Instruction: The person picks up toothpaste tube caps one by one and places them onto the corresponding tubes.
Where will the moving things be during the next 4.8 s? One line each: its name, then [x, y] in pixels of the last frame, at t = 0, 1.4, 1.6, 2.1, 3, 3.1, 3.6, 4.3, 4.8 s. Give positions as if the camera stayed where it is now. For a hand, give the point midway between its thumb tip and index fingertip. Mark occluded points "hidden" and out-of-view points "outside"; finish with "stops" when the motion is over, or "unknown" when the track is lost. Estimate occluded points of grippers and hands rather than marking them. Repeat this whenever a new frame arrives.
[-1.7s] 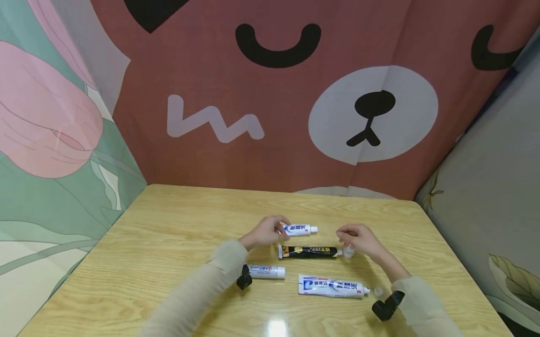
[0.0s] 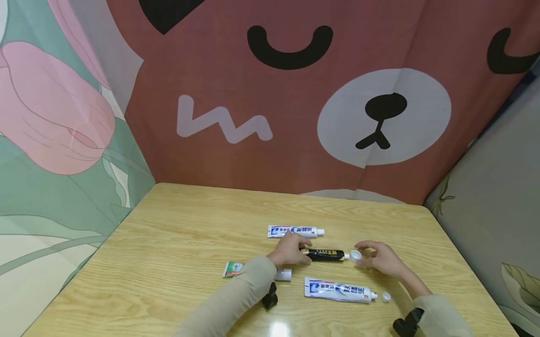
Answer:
black toothpaste tube: [317, 255] [321, 248] [322, 248] stops
left hand: [315, 255] [318, 247] stops
right hand: [357, 255] [361, 252] [361, 252] [361, 254] [356, 251] [356, 250] [356, 249] [357, 243] [360, 248]

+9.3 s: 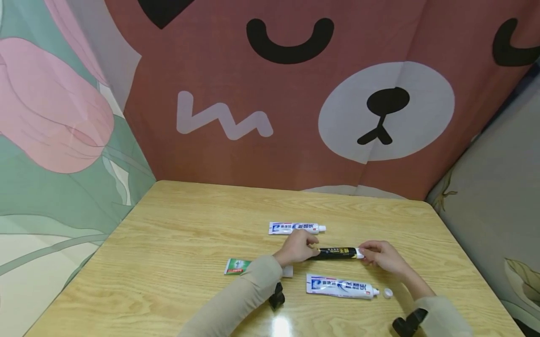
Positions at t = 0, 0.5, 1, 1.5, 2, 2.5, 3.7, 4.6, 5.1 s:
left hand: [322, 249] [327, 255] [333, 268] [339, 277] [343, 283] [342, 287] [342, 292] [341, 284] [342, 282]
right hand: [361, 250] [374, 251] [387, 264] [391, 281] [389, 291] [386, 295] [386, 294] [390, 285] [391, 287]

